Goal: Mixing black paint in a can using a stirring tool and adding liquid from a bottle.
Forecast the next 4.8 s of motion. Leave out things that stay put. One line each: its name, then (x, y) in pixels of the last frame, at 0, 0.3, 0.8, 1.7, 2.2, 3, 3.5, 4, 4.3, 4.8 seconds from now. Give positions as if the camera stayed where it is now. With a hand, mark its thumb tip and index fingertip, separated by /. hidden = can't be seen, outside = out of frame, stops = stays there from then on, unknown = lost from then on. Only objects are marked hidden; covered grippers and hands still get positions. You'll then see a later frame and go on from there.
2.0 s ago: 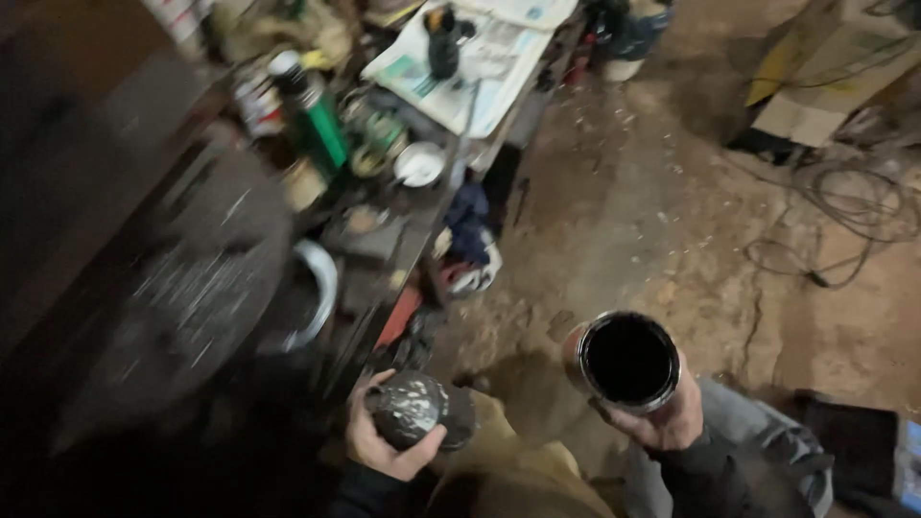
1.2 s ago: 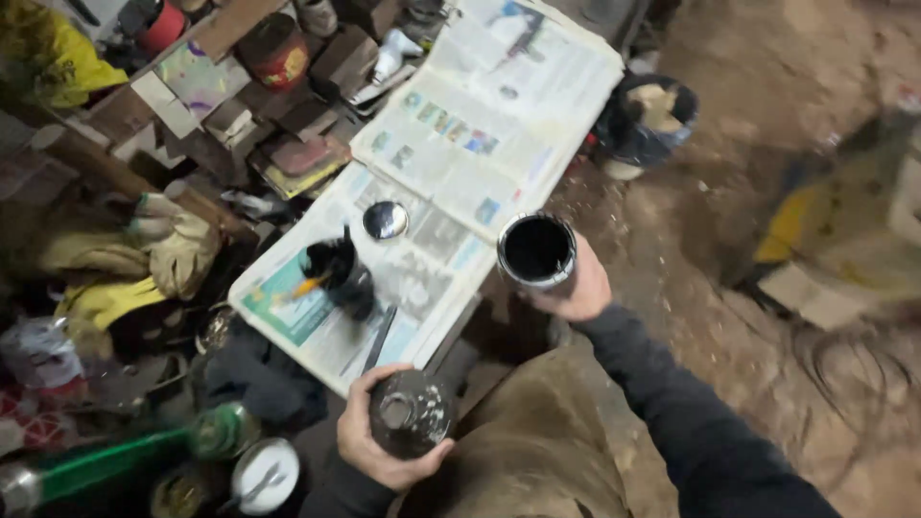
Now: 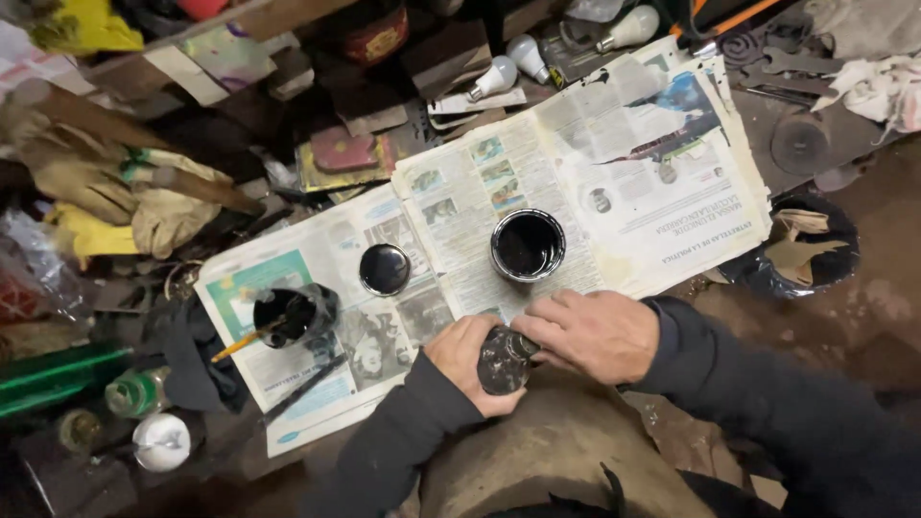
dark plastic bottle: (501, 363) (529, 345) (504, 340) (500, 333) (498, 338) (502, 345) (504, 327) (499, 336) (468, 337) (417, 340)
small dark bottle cap: (521, 345) (555, 315) (633, 248) (632, 258) (633, 262) (609, 269) (578, 266) (505, 313) (468, 337) (409, 346)
left hand: (520, 386)/(501, 323) (539, 380)/(519, 310) (529, 361)/(486, 317) (521, 351)/(476, 307) (522, 356)/(471, 312) (523, 351)/(473, 317) (525, 349)/(486, 303) (528, 353)/(495, 285) (508, 328)/(468, 281) (454, 351)/(404, 309)
right hand: (545, 360)/(517, 320) (574, 339)/(538, 302) (617, 286)/(608, 251) (619, 296)/(607, 263) (621, 298)/(608, 266) (602, 305)/(588, 270) (576, 299)/(560, 266) (535, 321)/(525, 295) (539, 380)/(555, 320) (555, 373)/(553, 349)

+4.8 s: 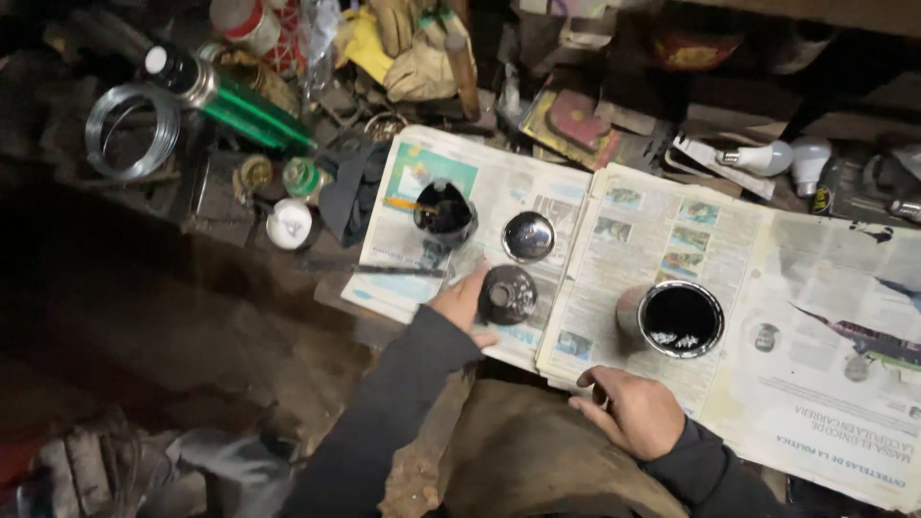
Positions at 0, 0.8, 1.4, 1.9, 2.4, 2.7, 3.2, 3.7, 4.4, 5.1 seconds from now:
open can of black paint: (673, 319) (673, 319) (624, 314) (530, 377) (546, 424) (539, 430) (542, 434) (539, 438) stops
dark plastic bottle: (507, 295) (406, 393) stops
small dark bottle cap: (501, 295) (382, 411) stops
black paint-coated stirring stick: hidden hidden (360, 266) (475, 400) (518, 445) (521, 436) (535, 445) (535, 446) (545, 449) (543, 455)
left hand: (496, 327)/(480, 266) (479, 211)/(469, 200) (268, 265)/(278, 267) (457, 411)/(451, 399) (504, 451)/(502, 440) (512, 442)/(513, 429) (522, 454)/(522, 444) (528, 459)/(529, 449) (528, 450)/(531, 439) (526, 450)/(525, 439)
right hand: (575, 402)/(584, 382) (574, 315)/(588, 311) (592, 369)/(652, 327) (518, 393)/(552, 347) (534, 430)/(585, 378) (528, 430)/(577, 382) (528, 441)/(580, 385) (521, 438)/(575, 386) stops

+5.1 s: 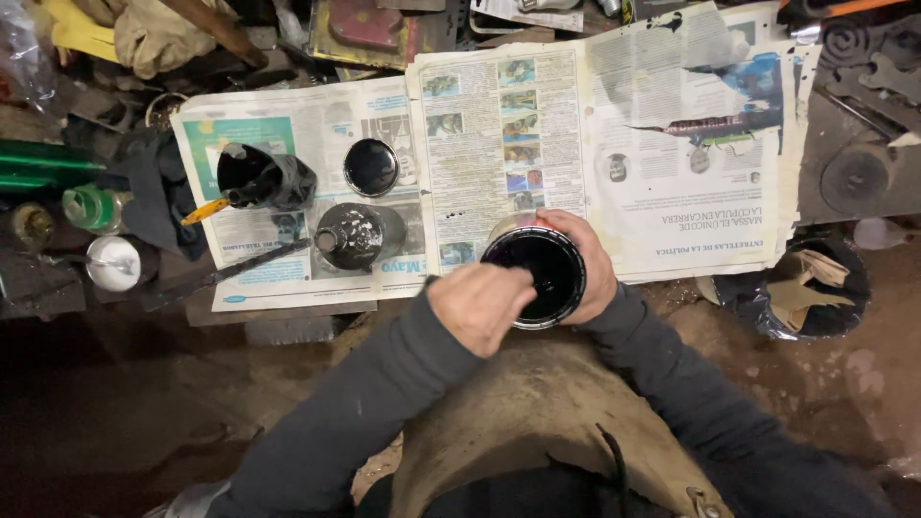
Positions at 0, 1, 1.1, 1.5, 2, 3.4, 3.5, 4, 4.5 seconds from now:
open can of black paint: (532, 272) (530, 272) (530, 272) (523, 279) (530, 274) (533, 292) (529, 293) (521, 295) (493, 318)
black paint-coated stirring stick: (540, 285) (535, 284) (535, 288) (520, 292) (514, 287) (519, 306) (518, 320) (507, 321) hidden
left hand: (520, 288)/(516, 276) (524, 292)/(522, 276) (528, 302)/(528, 287) (508, 295)/(505, 291) (505, 285)/(505, 269) (507, 317)/(514, 308) (502, 323)/(510, 314) (494, 327)/(497, 318) (473, 321)/(474, 307)
right hand: (515, 294)/(551, 217) (520, 290)/(553, 213) (519, 293)/(550, 213) (515, 297)/(543, 218) (522, 295)/(544, 220) (518, 303)/(582, 256) (517, 303)/(579, 254) (508, 306)/(562, 248) (485, 328)/(522, 263)

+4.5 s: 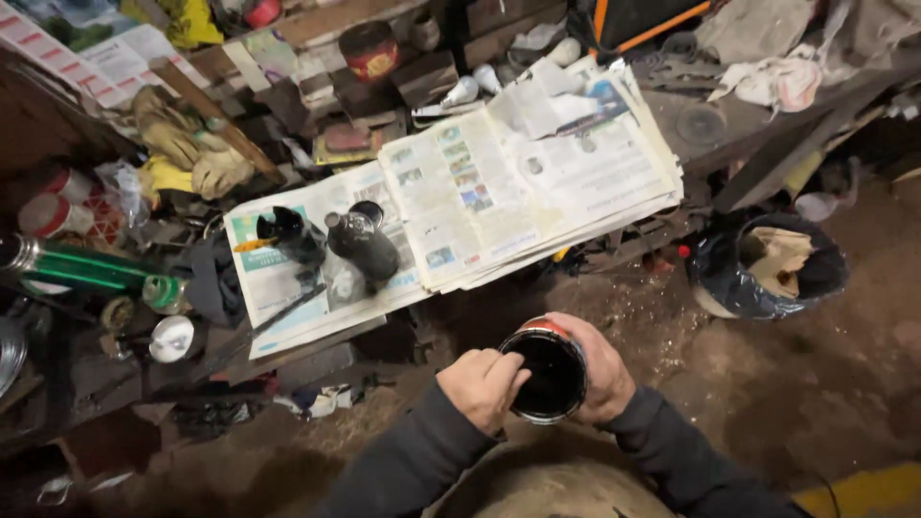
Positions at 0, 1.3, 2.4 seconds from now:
open can of black paint: (544, 371) (532, 364) (515, 356)
right hand: (540, 384)/(554, 316) (529, 390)/(562, 322) (516, 386)/(549, 321)

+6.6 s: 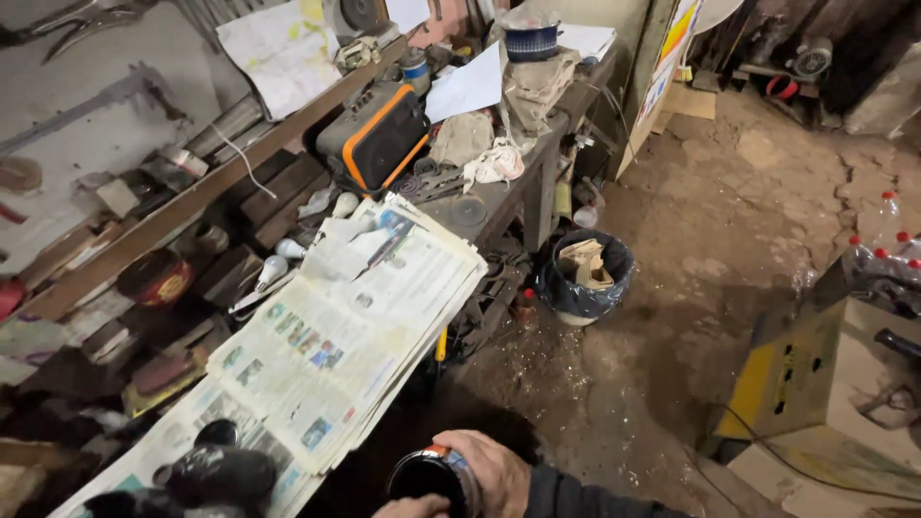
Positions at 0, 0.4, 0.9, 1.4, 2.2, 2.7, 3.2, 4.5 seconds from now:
open can of black paint: (435, 483) (460, 494) (500, 499) (511, 496) (454, 506) (448, 495) outside (473, 500)
right hand: (450, 496)/(444, 434) (474, 515)/(467, 441) outside/(497, 440) outside/(504, 437) (467, 507)/(450, 455) outside/(451, 450) outside/(453, 467) outside/(447, 455)

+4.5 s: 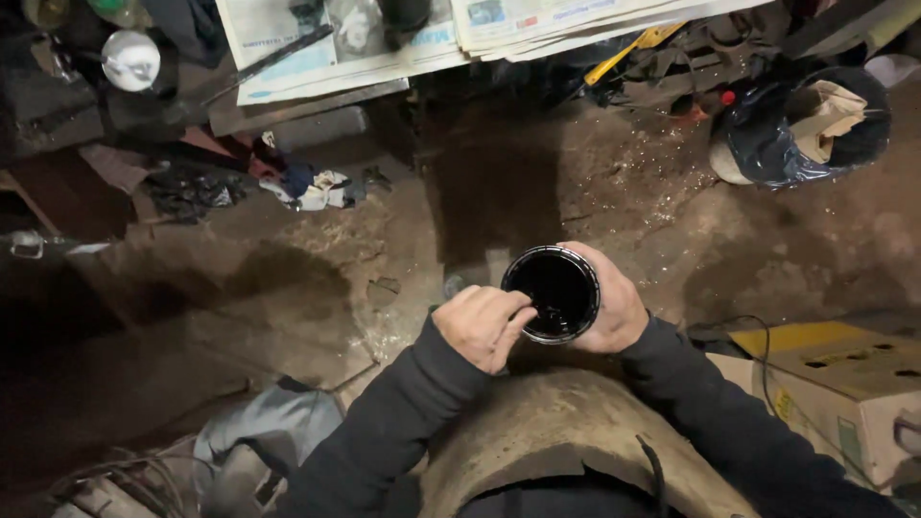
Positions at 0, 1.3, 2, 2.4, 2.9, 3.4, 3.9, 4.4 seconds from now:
open can of black paint: (551, 294) (537, 298) (543, 301) (545, 294) (536, 301) (531, 306) (526, 304) (533, 307)
left hand: (530, 315)/(526, 305) (550, 328)/(553, 315) (536, 319)/(531, 311) (553, 327)/(547, 317) (526, 317)/(525, 312) (532, 323)/(531, 315) (534, 336)/(535, 325) (536, 336)/(534, 327)
right hand: (549, 322)/(570, 244) (535, 330)/(566, 254) (541, 332)/(565, 250) (543, 325)/(568, 246) (540, 335)/(563, 250) (534, 328)/(560, 253) stops

